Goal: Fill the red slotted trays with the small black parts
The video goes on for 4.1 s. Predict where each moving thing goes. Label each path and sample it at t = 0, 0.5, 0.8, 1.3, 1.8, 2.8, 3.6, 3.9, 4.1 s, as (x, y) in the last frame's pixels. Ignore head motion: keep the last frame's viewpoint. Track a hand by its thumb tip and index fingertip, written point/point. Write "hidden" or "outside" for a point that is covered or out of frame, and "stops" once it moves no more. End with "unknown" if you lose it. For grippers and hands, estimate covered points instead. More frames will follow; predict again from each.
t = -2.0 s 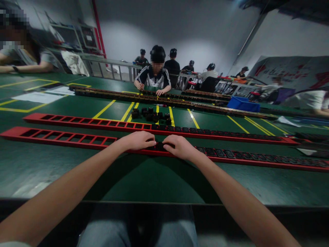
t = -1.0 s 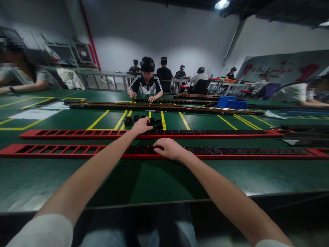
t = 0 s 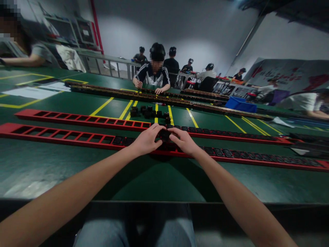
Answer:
small black part: (164, 135) (167, 138) (167, 140) (167, 143) stops
left hand: (161, 139)/(166, 130) (162, 144)/(169, 132) (164, 145)/(170, 133) (165, 149)/(168, 139) (166, 151)/(165, 143) (167, 149)/(167, 141) (166, 146)/(165, 143) stops
right hand: (169, 136)/(164, 132) (171, 133)/(167, 132) (170, 133)/(168, 136) (169, 135)/(171, 141) (169, 137)/(169, 143) stops

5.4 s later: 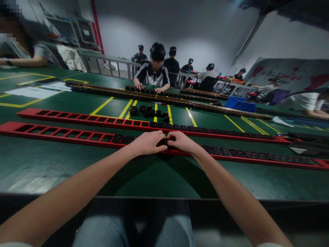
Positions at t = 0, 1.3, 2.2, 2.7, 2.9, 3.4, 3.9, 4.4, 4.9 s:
left hand: (166, 147)/(163, 142) (161, 147)/(159, 141) (159, 147)/(156, 140) (164, 148)/(161, 143) (164, 147)/(161, 142) (164, 146)/(161, 141) (161, 146)/(161, 141) stops
right hand: (167, 142)/(167, 142) (166, 142)/(165, 143) (166, 142)/(165, 143) (166, 146)/(166, 145) (166, 145)/(166, 145) (167, 145)/(167, 145) (163, 150)/(164, 144) (164, 152)/(165, 146) (161, 151)/(164, 146)

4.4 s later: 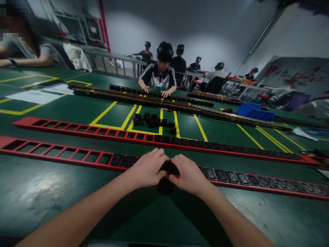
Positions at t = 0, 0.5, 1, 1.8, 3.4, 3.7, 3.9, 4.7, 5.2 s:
long red slotted tray: (169, 169) (169, 169) (169, 169) (169, 169) (164, 180) (171, 184) (180, 183) (190, 184) (214, 189)
left hand: (165, 170)/(167, 163) (165, 170)/(165, 161) (165, 172)/(164, 164) (159, 178)/(159, 164) (137, 182)/(144, 165) (151, 184)/(152, 169) (165, 180)/(160, 168) (153, 175)/(149, 161) (163, 159)/(157, 155)
right hand: (170, 174)/(170, 167) (166, 173)/(169, 165) (167, 173)/(169, 166) (165, 168)/(164, 160) (158, 184)/(164, 168) (168, 189)/(172, 173) (183, 189)/(183, 172) (167, 180)/(168, 164) (176, 180)/(177, 166)

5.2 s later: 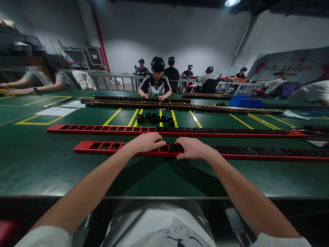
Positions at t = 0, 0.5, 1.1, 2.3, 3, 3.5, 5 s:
small black part: hidden hidden (146, 124) (165, 133) (165, 137) (165, 138) (165, 140)
right hand: (178, 158)/(177, 148) (175, 159)/(176, 149) (175, 158)/(173, 146) (167, 140)/(169, 141) (167, 142)/(168, 143) (167, 143)/(168, 143) (165, 144)/(165, 143)

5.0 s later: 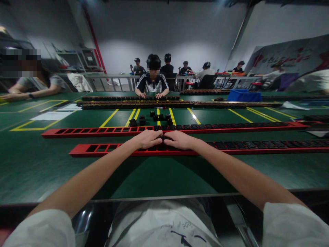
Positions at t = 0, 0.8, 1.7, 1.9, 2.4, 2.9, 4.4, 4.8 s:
left hand: (163, 140)/(160, 139) (165, 151)/(157, 146) (165, 147)/(156, 145) (165, 145)/(156, 145) (164, 144)/(156, 145) (163, 152)/(157, 146) stops
right hand: (163, 142)/(163, 142) (164, 147)/(164, 143) (164, 145)/(165, 141) (163, 144)/(166, 142) (163, 146)/(164, 145) (163, 152)/(164, 143) (163, 143)/(164, 146) (163, 143)/(164, 146)

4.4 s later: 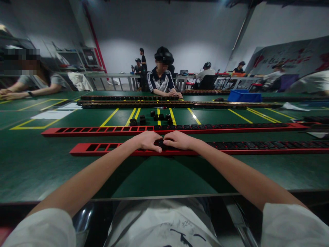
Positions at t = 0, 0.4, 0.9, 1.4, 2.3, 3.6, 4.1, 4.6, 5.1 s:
left hand: (164, 153)/(158, 144) (164, 151)/(158, 145) (164, 143)/(159, 145) (164, 143)/(158, 144) (163, 139)/(157, 143) (150, 126)/(145, 126) (147, 127)/(144, 125) (145, 125)/(141, 123) (143, 125)/(143, 124)
right hand: (163, 143)/(164, 145) (163, 143)/(164, 145) (164, 145)/(163, 145) (164, 145)/(163, 145) (163, 145)/(164, 145) (164, 143)/(164, 145) (164, 143)/(164, 145) (169, 133)/(169, 128) (171, 131)/(177, 130)

